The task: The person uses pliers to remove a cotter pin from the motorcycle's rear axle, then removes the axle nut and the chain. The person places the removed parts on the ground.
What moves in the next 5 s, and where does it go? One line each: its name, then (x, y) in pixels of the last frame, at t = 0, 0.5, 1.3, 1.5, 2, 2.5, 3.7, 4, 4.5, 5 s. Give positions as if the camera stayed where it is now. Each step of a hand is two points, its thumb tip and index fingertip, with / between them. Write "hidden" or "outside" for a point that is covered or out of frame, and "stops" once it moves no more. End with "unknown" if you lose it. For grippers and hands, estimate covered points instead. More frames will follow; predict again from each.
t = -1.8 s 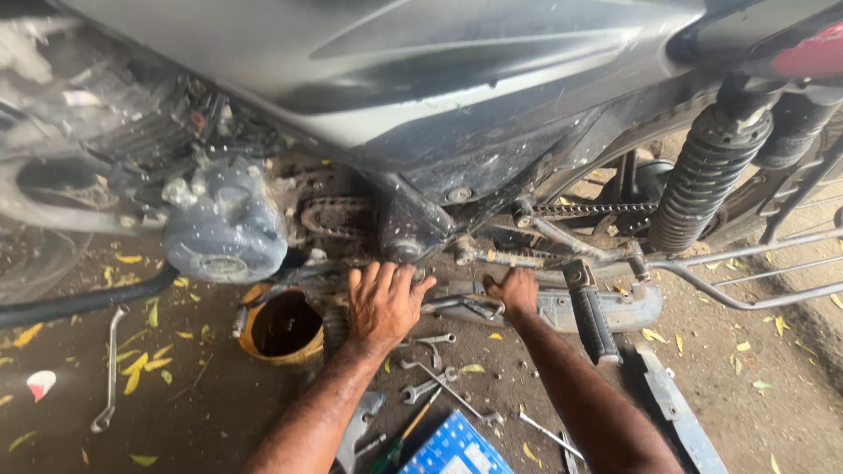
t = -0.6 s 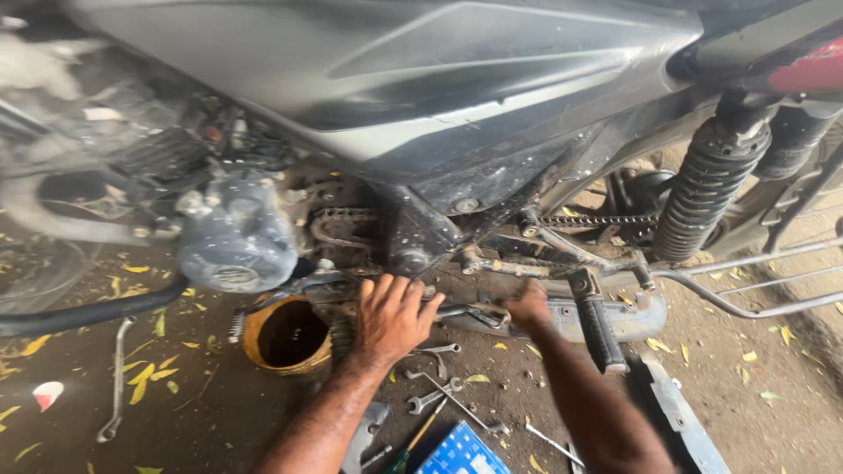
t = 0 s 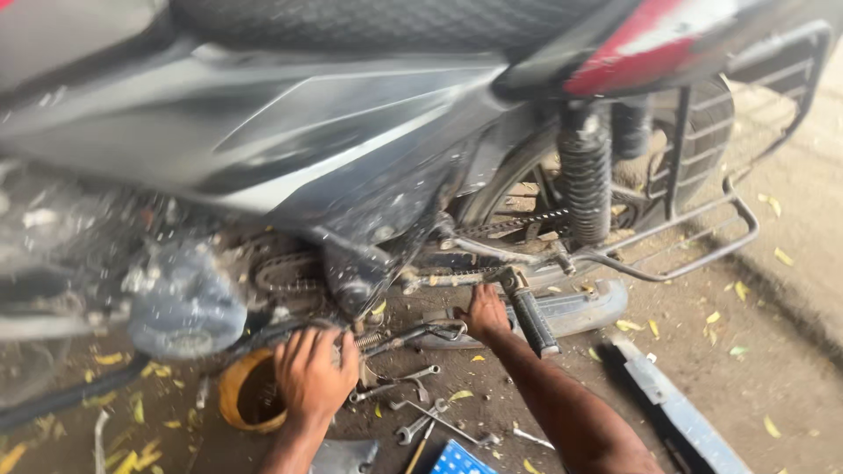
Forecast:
red-handled pliers: hidden (569, 459) (557, 469) outside (638, 383) outside (461, 315) (471, 302) stops
motorcycle drive chain: (520, 221) (488, 221) (485, 219) (485, 219) (485, 219) (485, 219) (478, 220) stops
motorcycle side stand: (398, 340) (398, 340) (362, 343) (366, 341) (373, 360) (341, 393) (324, 396) stops
left hand: (348, 334)/(338, 333) (339, 333)/(331, 344) (459, 331)/(437, 300) (463, 328)/(443, 309) (458, 385)/(443, 366) (424, 468)/(387, 434) (419, 281)/(427, 281) stops
right hand: (453, 310)/(482, 282) (463, 312)/(483, 284) outside outside (623, 391)/(611, 350) (559, 433)/(553, 447) (452, 322)/(429, 336) stops

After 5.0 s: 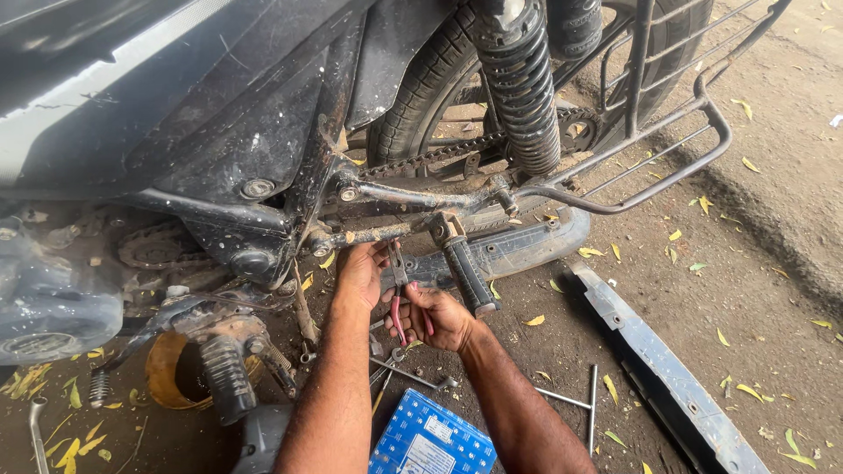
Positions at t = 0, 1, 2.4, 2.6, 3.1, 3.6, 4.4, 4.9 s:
right hand: (410, 282)/(389, 299) (400, 279)/(383, 300) (388, 308)/(379, 296) (405, 292)/(384, 290) (407, 268)/(388, 275) (405, 269)/(397, 285) (409, 267)/(387, 274) (406, 269)/(386, 278)

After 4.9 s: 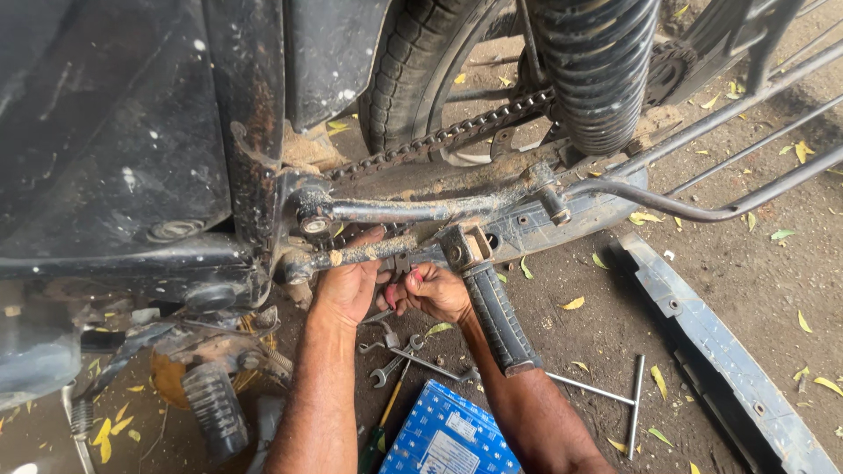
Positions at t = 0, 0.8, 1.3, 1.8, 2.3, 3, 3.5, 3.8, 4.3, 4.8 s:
red-handled pliers: (403, 273) (403, 274) (405, 278) (373, 285) (401, 286) (394, 283) (387, 283) (381, 289) (406, 286) (410, 272)
motorcycle drive chain: (428, 141) (433, 139) (436, 139) (432, 135) (436, 131) (431, 138) (434, 137) (432, 138) (438, 126) (438, 124)
right hand: (409, 277)/(386, 285) (410, 280)/(394, 297) (400, 280)/(388, 300) (389, 273)/(373, 302) (404, 296)/(386, 320) (406, 289)/(376, 307) (393, 287)/(368, 310) (391, 293)/(362, 320) (401, 315)/(389, 302) (408, 295)/(419, 287)

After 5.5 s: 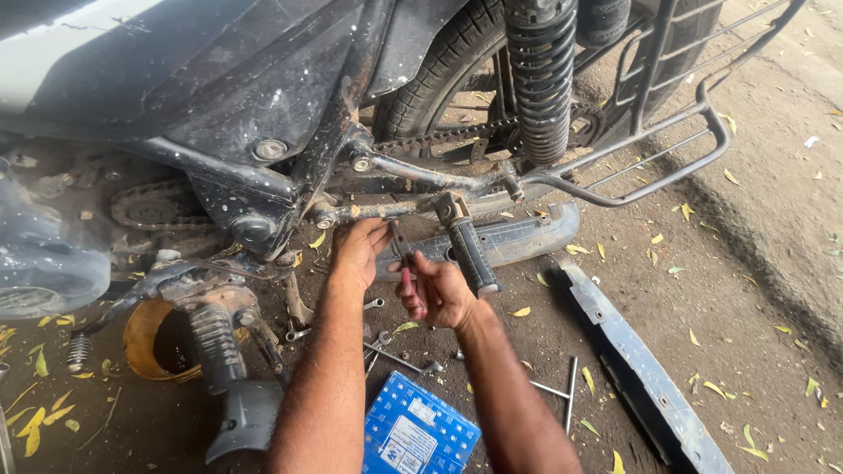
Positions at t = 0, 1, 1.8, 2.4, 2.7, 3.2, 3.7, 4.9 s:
red-handled pliers: (403, 258) (442, 270) (429, 274) (424, 277) (406, 253) stops
left hand: (377, 218)/(381, 218) (397, 233)/(397, 225) (392, 225)/(391, 225) (376, 226)/(374, 226) (377, 208)/(375, 209) (379, 211)/(379, 213) (383, 220)/(382, 217) (386, 219)/(387, 220)
right hand: (418, 249)/(388, 268) (440, 277)/(433, 288) (429, 282)/(417, 292) (421, 289)/(412, 285) (408, 267)/(406, 272) (404, 263)/(401, 261) (403, 264)/(400, 273) (411, 267)/(410, 277)

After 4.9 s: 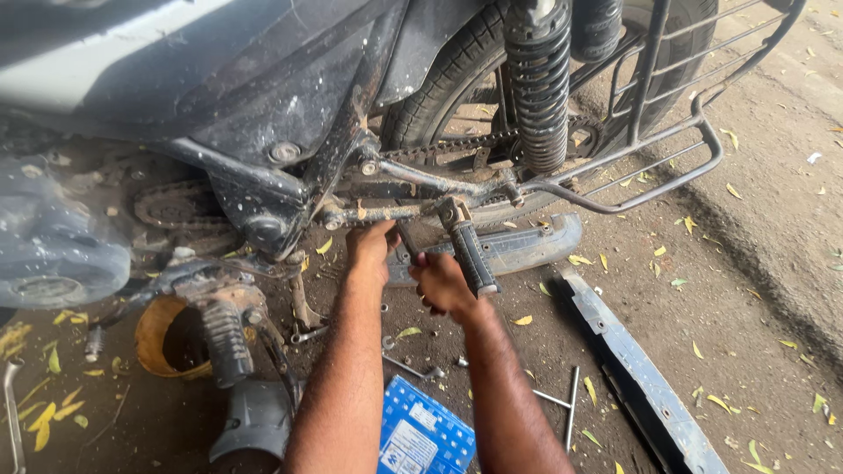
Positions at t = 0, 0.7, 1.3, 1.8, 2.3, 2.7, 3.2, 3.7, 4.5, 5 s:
red-handled pliers: (412, 249) (421, 268) (394, 317) (416, 267) (412, 248) (416, 249) (416, 248) stops
left hand: (391, 222)/(391, 223) (384, 221)/(385, 220) (352, 280)/(350, 278) (383, 218)/(382, 214) (389, 209)/(383, 209) (386, 214)/(384, 203) (394, 211)/(394, 213) (385, 208)/(389, 206) (391, 202)/(386, 200) (393, 199)/(388, 200)
right hand: (414, 267)/(413, 278) (428, 283)/(421, 289) (410, 310)/(397, 311) (417, 280)/(409, 273) (410, 261)/(411, 246) (420, 268)/(420, 233) (422, 270)/(420, 230) (416, 275)/(410, 238) (414, 277)/(401, 241) (411, 270)/(417, 228)

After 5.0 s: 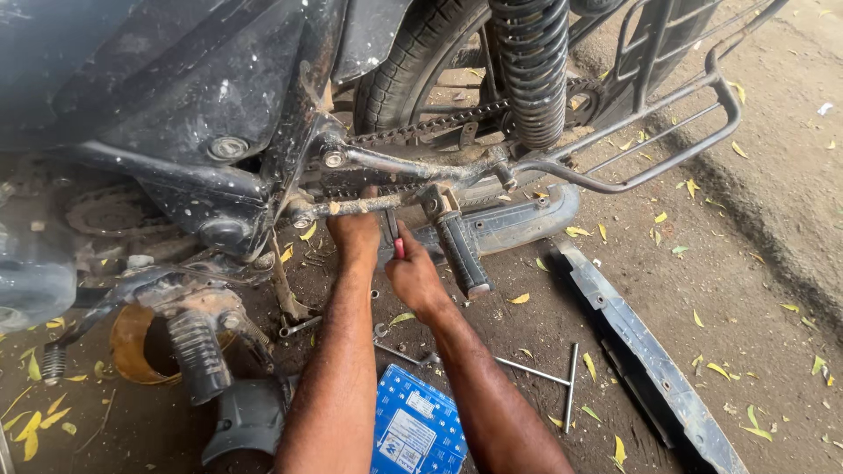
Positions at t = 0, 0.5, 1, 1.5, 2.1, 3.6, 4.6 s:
left hand: (372, 191)/(368, 191) (374, 193)/(377, 218) (372, 214)/(371, 217) (377, 208)/(370, 198) (379, 204)/(372, 199) (385, 209)/(377, 197) (370, 212)/(366, 214)
right hand: (395, 268)/(400, 221) (393, 270)/(389, 247) (407, 279)/(403, 235) (387, 264)/(396, 217) (390, 253)/(387, 240) (378, 239)/(385, 233) (387, 246)/(385, 253)

